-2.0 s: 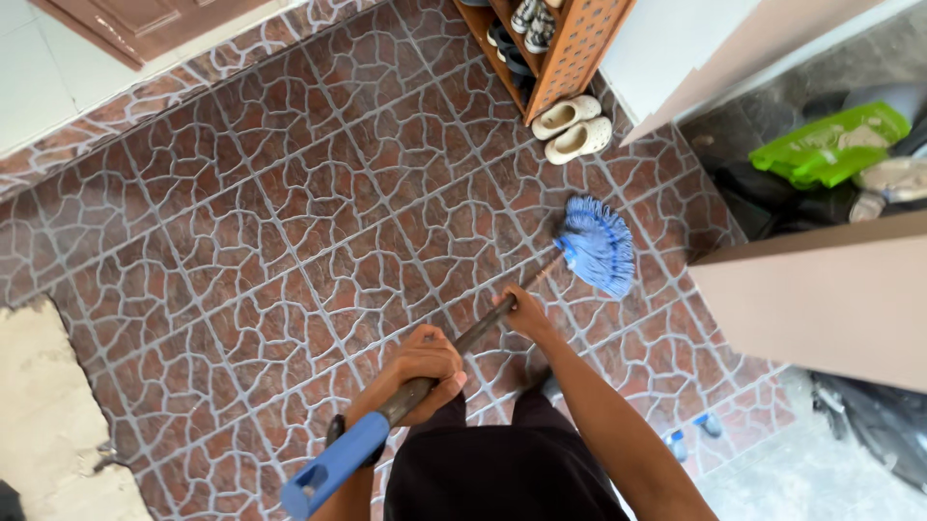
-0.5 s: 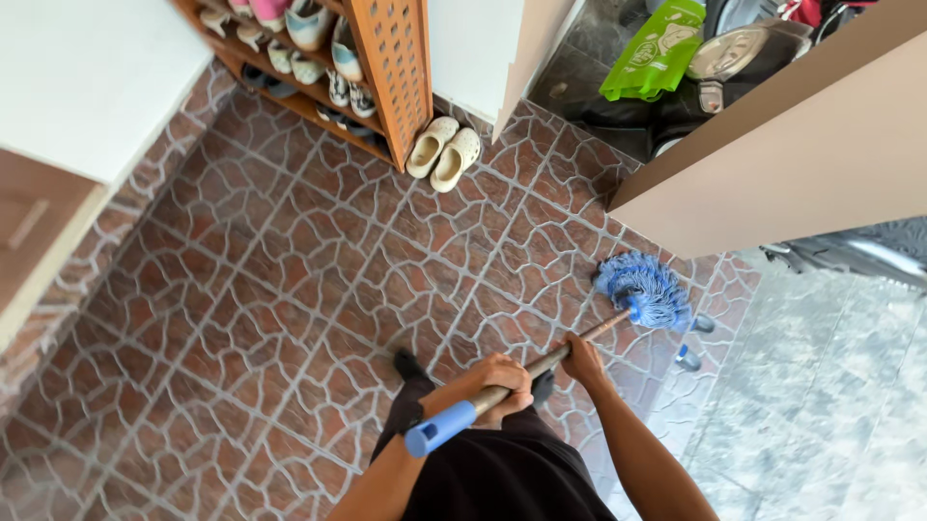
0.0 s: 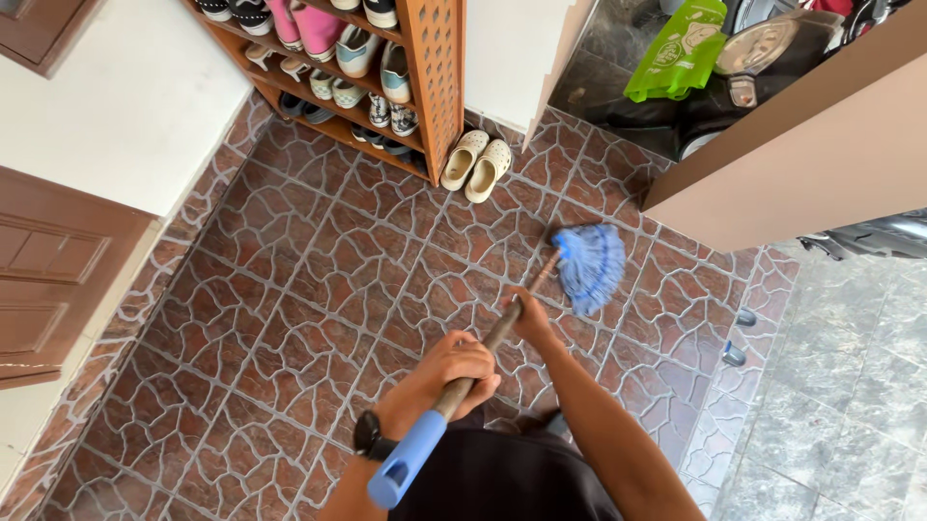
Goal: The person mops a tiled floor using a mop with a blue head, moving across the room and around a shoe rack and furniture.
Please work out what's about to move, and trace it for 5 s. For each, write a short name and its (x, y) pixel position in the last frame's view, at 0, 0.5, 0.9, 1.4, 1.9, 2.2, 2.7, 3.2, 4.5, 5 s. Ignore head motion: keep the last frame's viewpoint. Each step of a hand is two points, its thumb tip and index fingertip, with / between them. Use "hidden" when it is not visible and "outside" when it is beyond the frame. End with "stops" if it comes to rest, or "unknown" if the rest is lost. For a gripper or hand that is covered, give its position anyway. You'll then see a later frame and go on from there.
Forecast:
mop with blue head: (521, 301) (521, 355) (606, 395) (617, 434) (469, 364) (393, 363) (456, 446) (587, 486) (322, 472) outside
left hand: (500, 383)/(476, 390) (521, 469)/(497, 479) (605, 501)/(587, 501) (584, 516)/(573, 516) (406, 465)/(394, 468) (335, 497)/(317, 508) outside outside outside outside
right hand: (499, 300)/(506, 287) (491, 357)/(500, 349) (586, 383)/(582, 369) (598, 414)/(600, 404) (462, 349)/(471, 338) (387, 358)/(393, 348) (448, 424)/(447, 413) (574, 463)/(575, 450) (333, 444)/(343, 436) (415, 510)/(416, 495)

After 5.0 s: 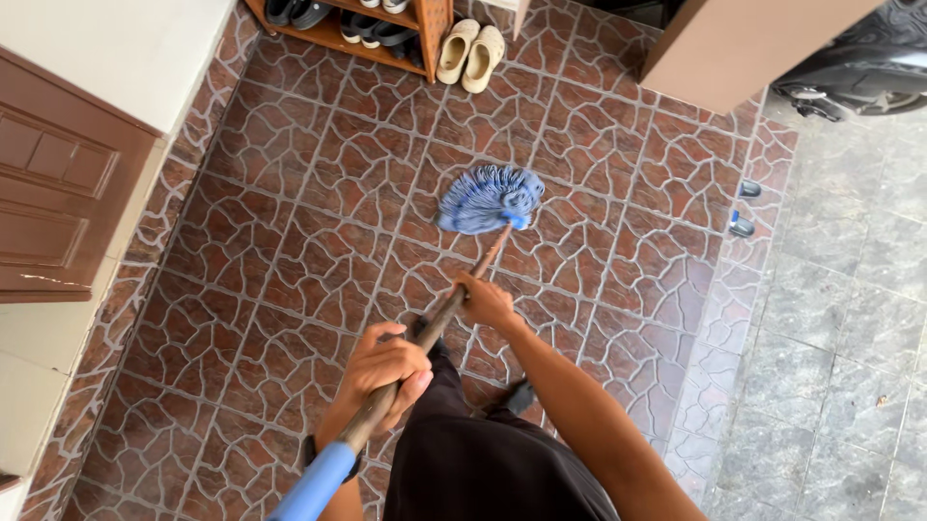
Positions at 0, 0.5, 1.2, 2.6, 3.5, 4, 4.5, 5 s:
mop with blue head: (462, 291) (612, 338) (499, 325) (579, 410) (427, 415) (318, 459) outside outside
left hand: (427, 370)/(417, 381) (595, 420)/(585, 412) (454, 415)/(435, 419) (563, 520)/(552, 519) outside outside outside outside
right hand: (457, 300)/(456, 288) (593, 335)/(597, 326) (490, 318)/(497, 310) (562, 394)/(565, 379) (433, 385)/(433, 375) (334, 427)/(343, 418) (439, 475)/(436, 457) (572, 496)/(574, 479)

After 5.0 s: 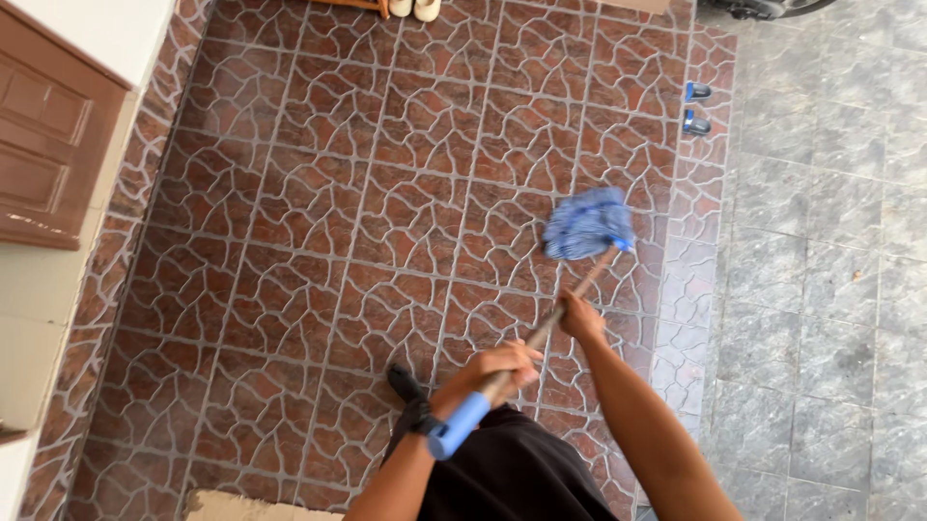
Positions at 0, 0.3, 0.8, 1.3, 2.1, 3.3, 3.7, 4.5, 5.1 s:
mop with blue head: (562, 307) (536, 338) (388, 316) (259, 352) (515, 379) (264, 421) (260, 481) (527, 490) (419, 511)
left hand: (539, 379)/(526, 382) (491, 405)/(483, 410) (305, 415)/(293, 423) (182, 475)/(184, 489) (465, 473)/(468, 469) outside outside outside outside
right hand: (558, 311)/(557, 297) (533, 337)/(537, 326) (406, 309)/(409, 295) (287, 355)/(294, 344) (516, 368)/(514, 354) (292, 403)/(293, 387) (283, 461)/(283, 449) (520, 460)/(524, 443) (431, 464)/(438, 453)

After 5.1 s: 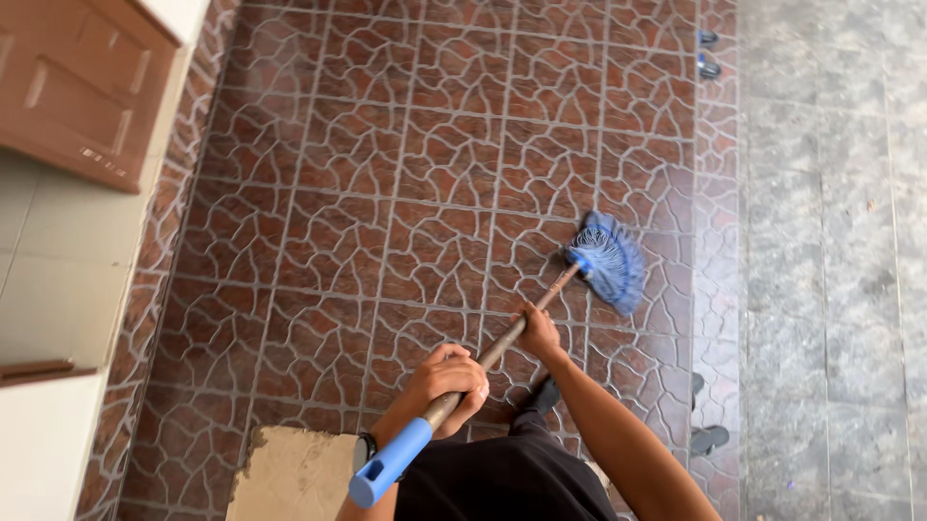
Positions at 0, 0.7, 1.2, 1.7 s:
mop with blue head: (527, 318) (333, 367) (498, 388) (616, 416)
left hand: (485, 392)/(478, 400) (265, 491)/(263, 509) (474, 509)/(471, 517) outside/(586, 517)
right hand: (513, 323)/(519, 313) (336, 366)/(348, 360) (482, 380)/(486, 369) (595, 402)/(601, 390)

